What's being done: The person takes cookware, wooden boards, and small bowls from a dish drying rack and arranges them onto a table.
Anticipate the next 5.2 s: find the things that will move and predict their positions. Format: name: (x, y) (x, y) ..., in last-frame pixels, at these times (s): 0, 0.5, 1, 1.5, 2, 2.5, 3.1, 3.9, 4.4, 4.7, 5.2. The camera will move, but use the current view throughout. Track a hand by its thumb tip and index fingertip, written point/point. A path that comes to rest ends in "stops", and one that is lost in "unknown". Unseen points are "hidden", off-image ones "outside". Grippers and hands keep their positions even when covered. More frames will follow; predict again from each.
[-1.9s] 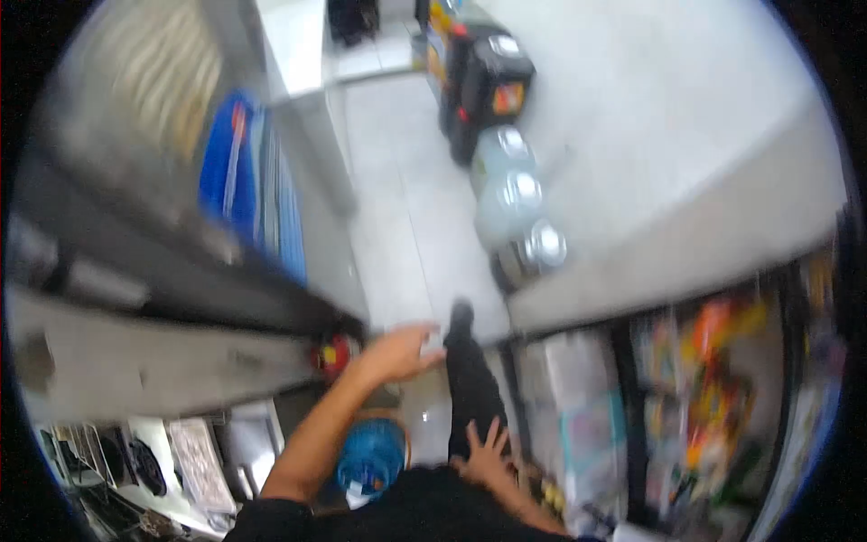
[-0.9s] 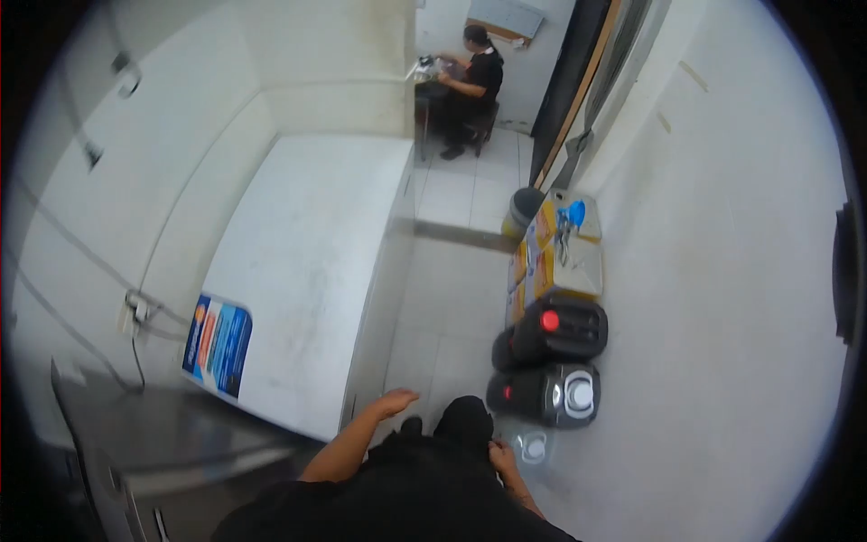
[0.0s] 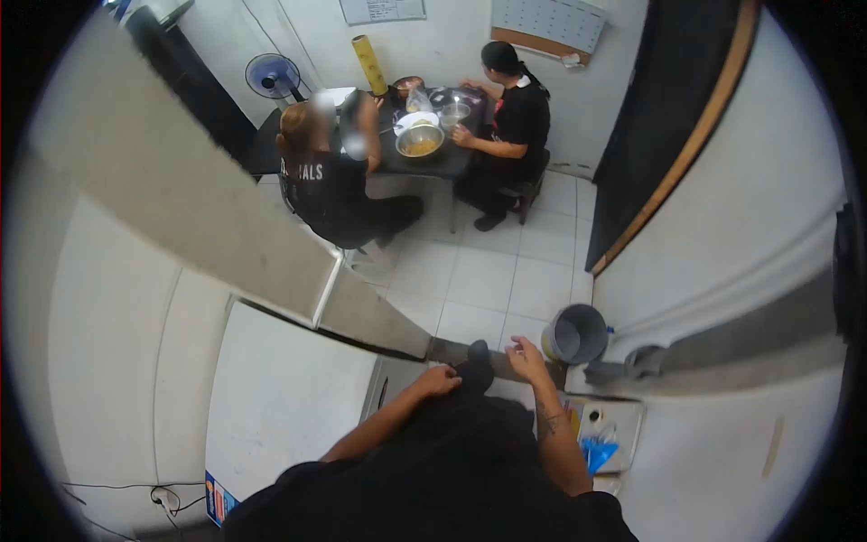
left hand: (461, 378)/(453, 374) (452, 248)/(447, 256) (399, 265)/(402, 278) (313, 254)/(313, 265) (269, 267)/(274, 272) (236, 276)/(242, 279) (204, 306)/(209, 308) (175, 374)/(179, 376) (183, 401)/(188, 402) (187, 411)/(192, 410) (171, 401)/(175, 402)
right hand: (504, 349)/(510, 340) (500, 274)/(499, 280) (437, 210)/(440, 209) (328, 199)/(331, 208) (255, 202)/(262, 210) (215, 211)/(222, 216) (182, 263)/(187, 264) (120, 365)/(119, 360) (120, 370)/(118, 366) (120, 367)/(118, 363) (116, 360)/(113, 357)

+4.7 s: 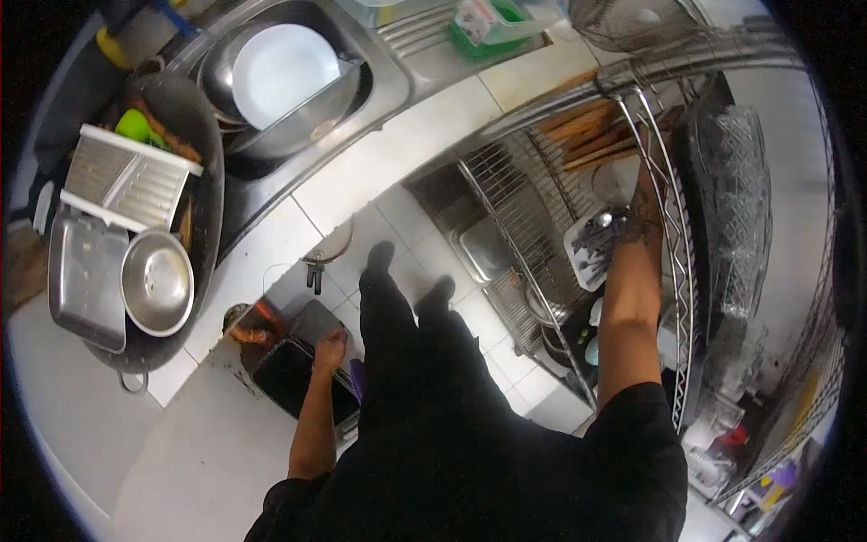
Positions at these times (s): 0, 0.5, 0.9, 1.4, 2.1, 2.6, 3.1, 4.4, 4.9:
stack of long wooden trays: (610, 152) (608, 205) (550, 300) (520, 267) (533, 241) (538, 259) (553, 248) (582, 276) (585, 279)
round wooden board: hidden hidden hidden hidden hidden (533, 230) (536, 225) (561, 243) (561, 243)
left hand: (344, 333)/(344, 335) (391, 292)/(388, 290) (515, 260)/(508, 247) (547, 187)/(538, 160) (600, 154)/(582, 140) (514, 247)/(526, 247) (576, 236)/(578, 218) (585, 131)/(586, 117) (583, 129)/(583, 118)
right hand: (623, 151)/(638, 145) (647, 230)/(664, 224) (585, 378)/(598, 363) (545, 325)/(542, 315) (546, 305)/(539, 300) (571, 313)/(546, 294) (547, 283)/(542, 296) (568, 310)/(575, 309) (553, 325)/(558, 324)

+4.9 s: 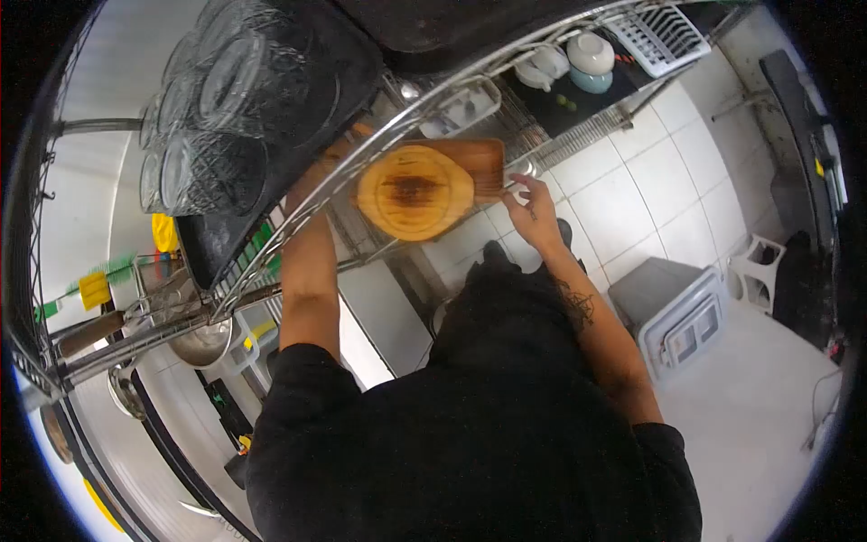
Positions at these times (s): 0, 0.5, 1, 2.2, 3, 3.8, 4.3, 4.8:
pair of small rectangular wooden boards: hidden hidden (424, 213) (523, 239) (494, 195) (534, 206) (562, 214) (587, 214)
square charred wooden board: hidden hidden hidden hidden (509, 243) (537, 255) (556, 254) (583, 250)
left hand: (309, 162)/(299, 164) (292, 162)/(283, 165) (429, 271)/(426, 269) (302, 157)/(293, 159) (471, 292)/(471, 273) (512, 225)/(506, 226) (274, 179)/(269, 184) (307, 209)/(293, 202)
right hand: (507, 195)/(514, 179) (529, 191)/(538, 178) (454, 178)/(430, 205) (547, 215)/(533, 216) (546, 182)/(503, 193) (561, 231)/(547, 222) (581, 249)/(567, 235) (607, 244)/(591, 236)

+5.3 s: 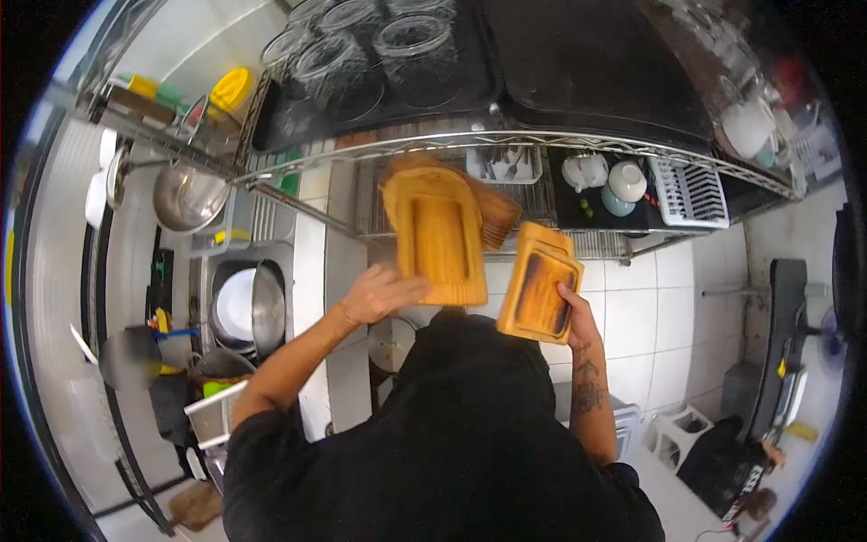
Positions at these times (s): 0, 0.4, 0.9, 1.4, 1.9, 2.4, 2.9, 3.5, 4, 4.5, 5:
pair of small rectangular wooden boards: (542, 257) (505, 264) (555, 295) (575, 325) (587, 330) (613, 327) (636, 326) (616, 358) (590, 362) (574, 325) (614, 321)
square charred wooden board: (543, 294) (528, 275) (572, 311) (565, 343) (577, 346) (607, 344) (636, 366) (628, 379) (596, 384) (586, 345) (606, 342)
large rectangular wooden board: (440, 244) (487, 284) (531, 290) (542, 318) (559, 316) (583, 329) (588, 369) (596, 350) (576, 342) (555, 315) (565, 302)
charred rectangular wooden board: hidden hidden hidden hidden hidden (529, 253) (622, 344) (621, 370) (589, 373) (577, 334) (578, 329)
light rectangular wooden board: hidden hidden hidden hidden hidden (362, 138) (362, 138) (362, 138) (359, 150) (403, 187) (588, 322)
left hand: (408, 297)/(424, 287) (462, 332)/(481, 331) (368, 140)/(360, 128) (370, 125)/(366, 117) (367, 127)/(363, 120) (489, 289)/(518, 280) (622, 339)/(601, 287) (596, 334)/(586, 320) (349, 131)/(340, 130) (384, 203)/(385, 187) (530, 350)/(558, 355)
right hand: (564, 283)/(549, 276) (547, 265)/(526, 263) (586, 317)/(570, 303) (578, 356)/(567, 344) (590, 359)/(579, 342) (619, 356)/(608, 344) (645, 362)/(632, 349) (640, 390)/(636, 362) (604, 398)/(604, 377) (598, 358)/(594, 342) (613, 337)/(601, 319)

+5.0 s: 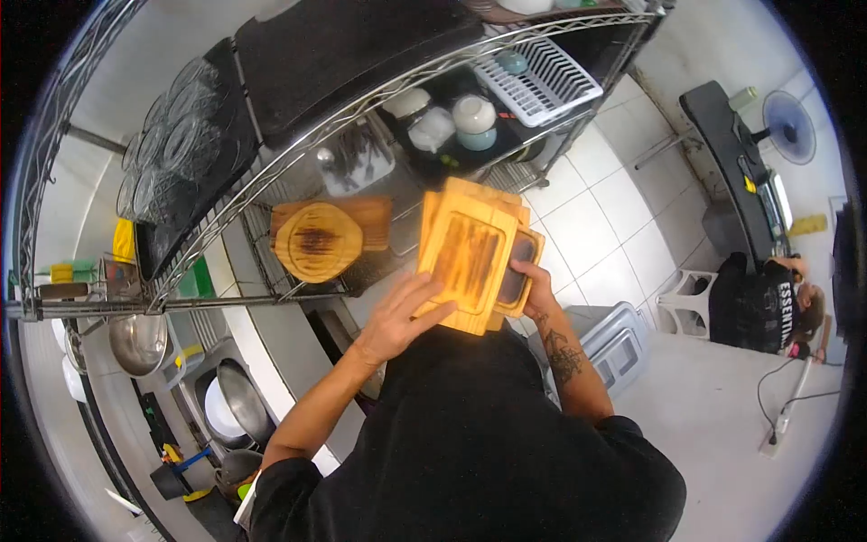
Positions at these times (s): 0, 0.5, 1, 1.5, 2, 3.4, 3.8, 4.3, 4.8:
pair of small rectangular wooden boards: (512, 247) (527, 230) (427, 251) (311, 275) (329, 254) (328, 282) (335, 276) (294, 263) hidden
square charred wooden board: (516, 270) (548, 290) (448, 267) (320, 280) (345, 246) (329, 265) (344, 257) (297, 247) (302, 272)
large rectangular wooden board: (454, 257) (518, 217) (399, 271) (292, 305) (254, 223) stops
charred rectangular wooden board: (474, 275) (457, 270) (355, 318) (287, 305) (289, 297) (290, 284) (299, 286) (310, 288) hidden
light rectangular wooden board: (467, 264) (505, 284) (323, 303) (278, 310) (271, 289) (282, 261) (297, 264) (300, 278) hidden
left hand: (427, 320)/(450, 311) (484, 293)/(466, 269) (317, 318)/(333, 301) (271, 314)/(280, 297) (261, 300)/(278, 282) (281, 266)/(255, 236) (285, 264)/(272, 231) (280, 266)/(267, 240) (271, 279)/(293, 269)
right hand: (518, 262)/(501, 252) (540, 284)/(534, 250) (464, 262)/(450, 251) (328, 261)/(326, 251) (350, 238)/(339, 238) (336, 247)/(332, 246) (354, 242)/(346, 240) (298, 233)/(308, 218) (297, 261)/(310, 225)

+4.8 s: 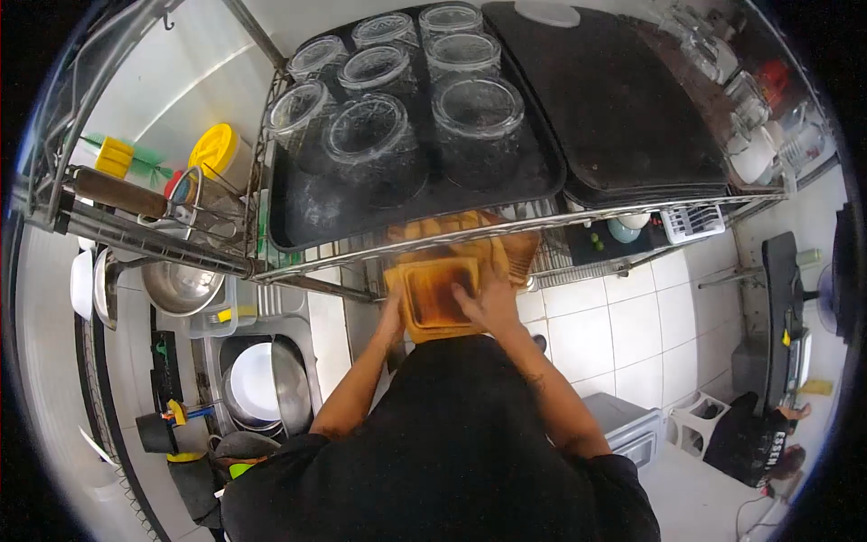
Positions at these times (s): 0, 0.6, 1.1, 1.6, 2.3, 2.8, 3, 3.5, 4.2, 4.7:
stack of long wooden trays: (512, 247) (512, 247) (512, 247) (512, 247) (512, 247) (512, 247) (512, 247) (513, 262) (485, 288) (483, 297)
square charred wooden board: (442, 294) (441, 299) (441, 288) (444, 318) (447, 324) (439, 318) (446, 287) (459, 271) (427, 274) (417, 278)
large rectangular wooden board: (440, 237) (440, 237) (440, 237) (440, 237) (440, 237) (440, 237) (440, 237) (456, 258) (475, 285) (467, 296)
left hand: (394, 283)/(414, 279) (417, 278)/(424, 273) (416, 255)/(428, 261) (410, 287)/(424, 283) (402, 296)/(425, 292) (402, 299)/(417, 291) (411, 279)/(426, 268) (423, 269)/(437, 258) (404, 284)/(423, 273) (388, 272)/(406, 269)
right hand: (457, 288)/(482, 255) (451, 285)/(465, 260) (458, 254)/(448, 257) (478, 284)/(476, 258) (494, 294)/(481, 282) (465, 313)/(480, 277) (464, 253)/(460, 240) (476, 226)/(478, 214) (479, 253)/(482, 232) (476, 259)/(471, 242)

